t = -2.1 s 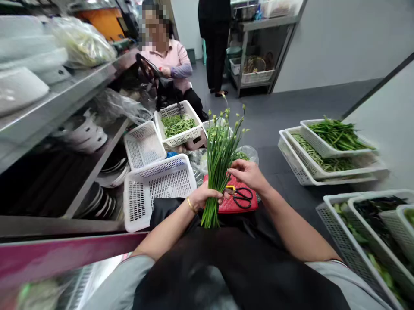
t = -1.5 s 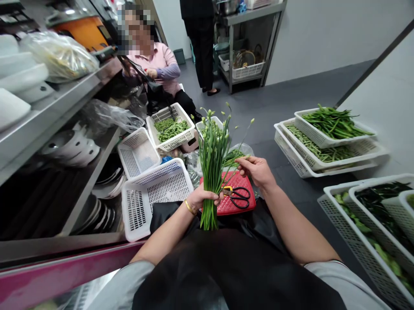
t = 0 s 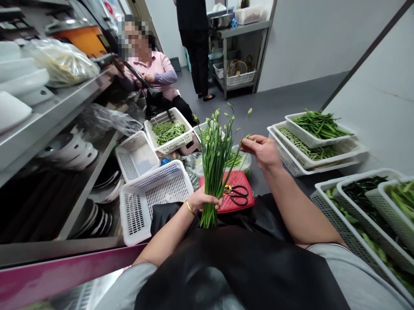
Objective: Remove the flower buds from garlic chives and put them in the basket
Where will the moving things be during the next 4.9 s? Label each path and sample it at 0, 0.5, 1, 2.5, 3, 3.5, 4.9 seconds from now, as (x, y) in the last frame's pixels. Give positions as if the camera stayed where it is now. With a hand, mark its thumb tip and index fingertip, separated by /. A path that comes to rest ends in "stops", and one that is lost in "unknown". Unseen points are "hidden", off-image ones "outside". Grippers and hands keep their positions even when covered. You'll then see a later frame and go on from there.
bunch of garlic chives: (213, 172) (213, 172) (211, 174) (199, 168) (204, 173) (203, 172) (208, 173)
small bunch of garlic chive stalks: hidden hidden hidden hidden (222, 159) (224, 161) (227, 165)
left hand: (218, 203)/(221, 199) (218, 200)/(221, 193) (217, 196)/(220, 191) (208, 187)/(209, 183) (213, 192)/(216, 188) (214, 188)/(212, 188) (216, 196)/(216, 192)
right hand: (239, 141)/(245, 141) (229, 147)/(228, 150) (228, 145)/(230, 150) unknown

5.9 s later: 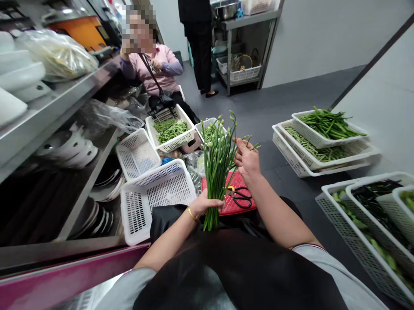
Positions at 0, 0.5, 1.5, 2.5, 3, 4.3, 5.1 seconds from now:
bunch of garlic chives: (217, 176) (217, 176) (206, 179) (200, 188) (199, 184) (199, 176) (217, 179)
small bunch of garlic chive stalks: (238, 165) (241, 157) (242, 153) (232, 167) (240, 163) (258, 150) (248, 160)
left hand: (223, 204)/(229, 196) (224, 204)/(230, 194) (214, 198)/(219, 193) (209, 192)/(210, 189) (208, 195)/(210, 190) (210, 191)/(205, 195) (219, 201)/(221, 196)
right hand: (236, 137)/(234, 141) (236, 128)/(241, 131) (244, 120)/(243, 122) (240, 140)/(238, 140) (239, 135)/(241, 136) (271, 96)/(271, 118) (224, 119)/(234, 116)

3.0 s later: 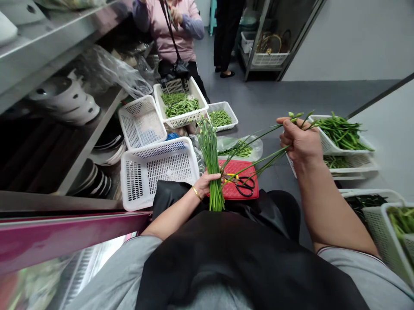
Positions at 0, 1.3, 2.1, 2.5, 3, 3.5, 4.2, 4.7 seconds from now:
bunch of garlic chives: (212, 165) (214, 157) (232, 163) (232, 163) (226, 165) (229, 166) (236, 175) (216, 164)
small bunch of garlic chive stalks: (268, 151) (328, 136) (286, 148) (292, 150) (316, 141) (343, 150) (308, 137) (325, 151)
left hand: (221, 177)/(221, 174) (224, 174)/(217, 177) (231, 185)/(233, 180) (227, 185)/(230, 178) (228, 185)/(227, 182) (228, 190)/(222, 187) (229, 205)/(237, 192) (223, 184)/(221, 183)
right hand: (279, 120)/(277, 122) (412, 64)/(354, 102) (278, 97)/(283, 96) (284, 99)/(276, 113) (369, 73)/(352, 103) (384, 83)/(364, 99) (346, 65)/(313, 86) (315, 118)/(312, 126)

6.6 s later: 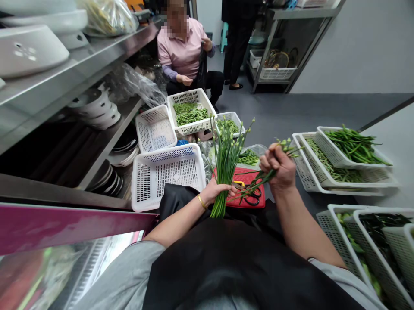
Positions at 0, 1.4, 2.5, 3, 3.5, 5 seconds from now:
small bunch of garlic chive stalks: (267, 174) (256, 175) (305, 172) (283, 176) (269, 178) (244, 180)
left hand: (233, 188)/(232, 185) (232, 184)/(237, 183) (227, 178)/(236, 178) (228, 180)/(237, 180) (234, 183)/(235, 183) (236, 188)/(233, 190)
right hand: (273, 147)/(266, 152) (247, 153)/(254, 161) (384, 138)/(346, 170) unknown

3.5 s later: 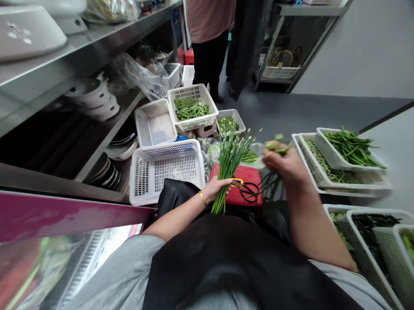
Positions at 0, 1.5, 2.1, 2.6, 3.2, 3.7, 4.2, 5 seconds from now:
small bunch of garlic chive stalks: (271, 175) (245, 177) (244, 176) (249, 173) (251, 176) (260, 169) (261, 172) (261, 175)
left hand: (235, 180)/(235, 180) (236, 185)/(233, 187) (234, 185)/(234, 181) (235, 189)/(234, 187) (237, 191)/(236, 188) (237, 190)/(238, 187) (237, 190)/(235, 189) (237, 192)/(234, 189)
right hand: (249, 156)/(257, 161) (232, 159)/(233, 160) (234, 160)/(236, 161) (243, 148)/(246, 150) (239, 156)/(242, 159) (250, 145)/(253, 147) (250, 149)/(258, 155) (248, 154)/(248, 149)

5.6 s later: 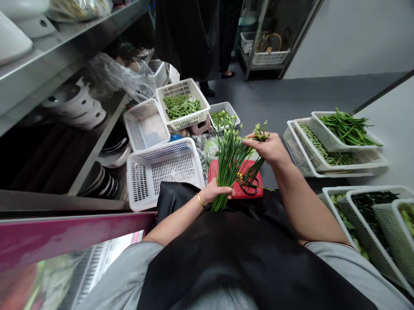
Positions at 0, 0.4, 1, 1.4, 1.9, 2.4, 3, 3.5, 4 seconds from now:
bunch of garlic chives: (227, 171) (229, 170) (229, 169) (224, 164) (224, 154) (240, 156) (245, 159) (246, 174) (251, 146)
small bunch of garlic chive stalks: (256, 165) (254, 165) (276, 157) (255, 174) (244, 144) (255, 146) hidden hidden hidden
left hand: (233, 189)/(233, 187) (236, 192)/(233, 192) (235, 186)/(231, 186) (230, 181)/(230, 178) (227, 168)/(235, 166) (244, 195)/(253, 180) (244, 183)/(242, 174) (246, 183)/(254, 179) (254, 167)/(250, 163)
right hand: (242, 141)/(243, 141) (243, 142)/(247, 145) (269, 124)/(266, 124) (240, 161)/(240, 161) (236, 72)/(234, 74) (253, 84)/(250, 81) (254, 155)/(237, 146) (256, 139)/(253, 149) (255, 114)/(252, 129)

